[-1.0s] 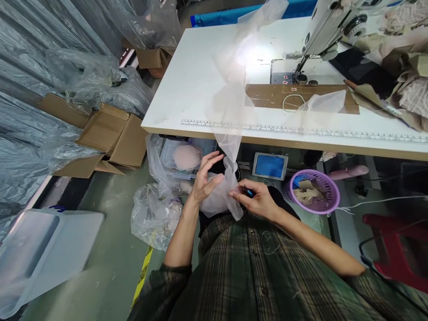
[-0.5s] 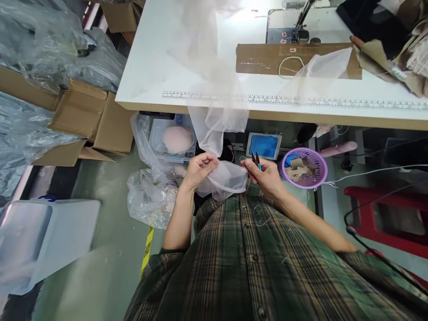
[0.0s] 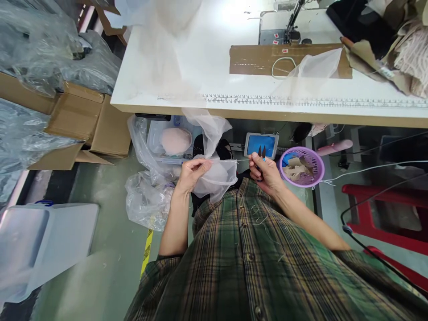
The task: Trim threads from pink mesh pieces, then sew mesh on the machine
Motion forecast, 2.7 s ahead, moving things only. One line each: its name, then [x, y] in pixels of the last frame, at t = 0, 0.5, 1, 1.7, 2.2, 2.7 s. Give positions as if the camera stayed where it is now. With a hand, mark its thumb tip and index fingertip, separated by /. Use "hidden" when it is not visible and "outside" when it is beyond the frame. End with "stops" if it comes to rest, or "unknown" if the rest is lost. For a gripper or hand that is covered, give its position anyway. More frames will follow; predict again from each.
blue-handled thread snips: [261, 155] [264, 148] [240, 146] [223, 150] [243, 144] [217, 147]
chain of pink mesh pieces: [171, 54] [108, 94] [143, 132] stops
pink mesh piece: [217, 177] [205, 172] [186, 171] [186, 173] [190, 174] [190, 172]
left hand: [212, 167]/[211, 165] [202, 161]/[204, 161] [170, 163]/[172, 166] [171, 159]/[171, 162] [176, 157]/[176, 159] [180, 160]/[178, 163]
right hand: [253, 155]/[249, 161] [257, 146]/[255, 152] [226, 142]/[228, 153] [213, 156]/[216, 165] [232, 149]/[233, 150] [204, 153]/[208, 157]

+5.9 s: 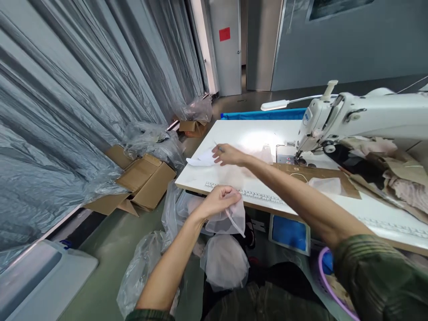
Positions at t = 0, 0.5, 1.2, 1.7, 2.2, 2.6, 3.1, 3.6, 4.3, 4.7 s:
blue-handled thread snips: [218, 147] [248, 136] [247, 213] [244, 215] [242, 222] [248, 253] [256, 210] [274, 238] [269, 221] [258, 223]
chain of pink mesh pieces: [231, 168] [252, 166] [265, 165] [263, 163] [261, 163] [261, 162] [262, 161] [272, 166] stops
pink mesh piece: [227, 217] [237, 216] [237, 232] [234, 238] [232, 246] [225, 261] [230, 261] stops
pink mesh piece: hidden hidden [240, 184] [240, 184] [240, 184] [240, 184] [240, 186] [249, 224] [254, 230] [250, 236]
left hand: [246, 198]/[240, 205] [250, 200]/[246, 207] [241, 221]/[243, 218] [240, 223]/[243, 221] [242, 229]/[242, 234] [231, 269]/[233, 262] [220, 231]/[221, 224] [241, 210]/[242, 202] [259, 228]/[258, 226] [257, 229]/[256, 230]
right hand: [216, 154]/[214, 154] [241, 135]/[237, 134] [250, 210]/[245, 224] [244, 214]/[246, 227] [243, 221]/[247, 234] [236, 261]/[243, 270] [242, 208]/[242, 213] [265, 246]/[264, 252] [274, 223]/[264, 231] [261, 223]/[261, 239]

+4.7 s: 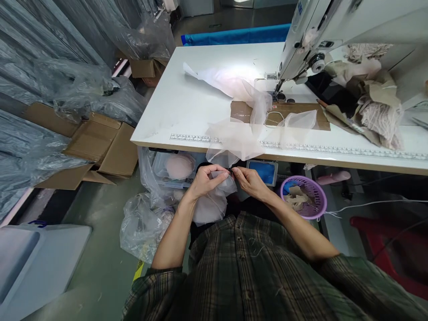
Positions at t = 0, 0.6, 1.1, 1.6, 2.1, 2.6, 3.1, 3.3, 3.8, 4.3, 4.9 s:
blue-handled thread snips: [231, 170] [227, 175] [246, 187] [243, 178] [248, 183] [237, 185] [235, 189] [238, 190] [242, 235] [229, 192] [235, 193]
pink mesh piece: [223, 183] [217, 194] [230, 197] [232, 204] [220, 203] [212, 208] [202, 216] [202, 216] [213, 247] [204, 207] [209, 209]
left hand: [229, 175]/[229, 176] [227, 182]/[226, 183] [206, 173]/[207, 174] [235, 195]/[229, 196] [216, 189]/[211, 192] [209, 191]/[205, 194] [210, 199]/[208, 201] [210, 201]/[208, 204] [224, 254]/[223, 233] [198, 195]/[193, 191] [190, 189]/[191, 179]
right hand: [233, 169]/[235, 183] [229, 176]/[235, 188] [235, 195]/[231, 195] [243, 183]/[237, 195] [235, 188]/[234, 191] [225, 190]/[226, 192] [226, 196]/[229, 200] [226, 195]/[230, 200] [232, 259]/[234, 257] [220, 194]/[225, 198] [229, 193]/[229, 194]

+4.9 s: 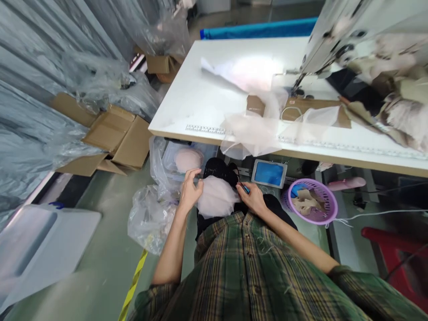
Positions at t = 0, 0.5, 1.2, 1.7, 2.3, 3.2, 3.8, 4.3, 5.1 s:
blue-handled thread snips: [244, 187] [268, 175] [253, 159] [242, 170] [235, 158] [247, 180] [253, 183] [231, 186] [227, 187]
chain of pink mesh pieces: [262, 98] [262, 95] [248, 84] [245, 87] [242, 91] stops
pink mesh piece: hidden [252, 136] [216, 178] [213, 172] [210, 166] [227, 193] [228, 194] [222, 201] [217, 196]
pink mesh piece: hidden hidden hidden hidden hidden [226, 161] [217, 162] stops
left hand: [199, 180]/[201, 171] [253, 140]/[256, 130] [221, 166]/[223, 171] unknown
right hand: [237, 186]/[237, 188] [262, 170]/[252, 169] [246, 154]/[233, 154] [232, 168]/[223, 176] [218, 158]/[222, 166] [236, 184]/[233, 181] [242, 191]/[239, 192] [231, 183]/[230, 195] [225, 185]/[234, 196]

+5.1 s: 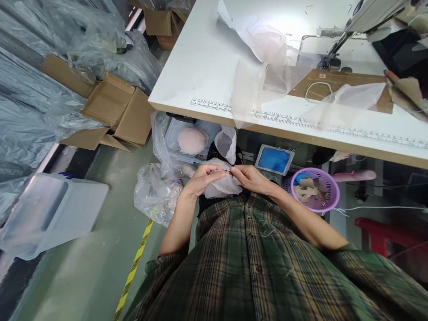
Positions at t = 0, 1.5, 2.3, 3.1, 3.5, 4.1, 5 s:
blue-handled thread snips: [232, 172] [248, 158] [247, 149] [245, 153] [238, 150] [244, 162] [252, 157]
chain of pink mesh pieces: [264, 55] [264, 55] [264, 45] [262, 61] [260, 60] [259, 60] [259, 54]
pink mesh piece: [226, 143] [216, 133] [230, 147] [231, 166] [225, 166] [220, 173] [219, 180]
pink mesh piece: [246, 92] [246, 92] [246, 92] [246, 92] [246, 92] [246, 92] [241, 118]
left hand: [227, 176]/[226, 178] [219, 151]/[210, 137] [231, 143]/[229, 145] [237, 155]/[236, 156] [234, 154]/[233, 156] [231, 160]/[230, 163] [213, 152]/[211, 140]
right hand: [231, 170]/[238, 181] [241, 156]/[238, 155] [234, 149]/[232, 147] [249, 152]/[243, 166] [238, 148]/[241, 161] [232, 166]/[234, 168] [241, 155]/[241, 157]

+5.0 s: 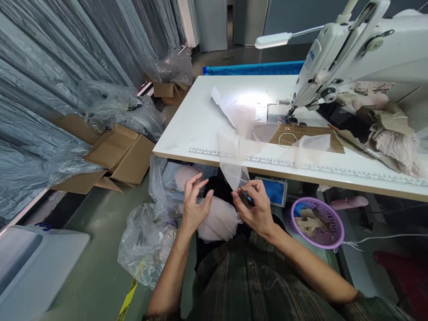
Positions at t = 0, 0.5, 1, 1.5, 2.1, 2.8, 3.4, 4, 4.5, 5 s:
blue-handled thread snips: [246, 196] [265, 208] [243, 187] [231, 182] [240, 201] [245, 180] [240, 166] [257, 166] [259, 175] [257, 178]
chain of pink mesh pieces: [239, 123] [239, 124] [238, 123] [237, 123] [237, 123] [223, 129] [217, 130] [232, 138] [236, 130] [219, 145]
pink mesh piece: [232, 165] [239, 208] [224, 209] [221, 208] [220, 218] [219, 223] stops
left hand: [211, 193]/[209, 182] [234, 179]/[238, 181] [230, 187]/[230, 185] [229, 187]/[228, 188] [225, 198]/[226, 199] [235, 170]/[233, 172] [220, 137]/[221, 133] [212, 157]/[217, 154] [233, 137]/[232, 136] [235, 173]/[239, 176]
right hand: [236, 195]/[237, 196] [250, 207]/[251, 213] [248, 184]/[240, 194] [233, 181]/[232, 192] [227, 210]/[234, 206] [232, 179]/[234, 179] [240, 169]/[240, 170] [253, 169]/[255, 178] [246, 178]/[245, 180] [245, 173]/[243, 172]

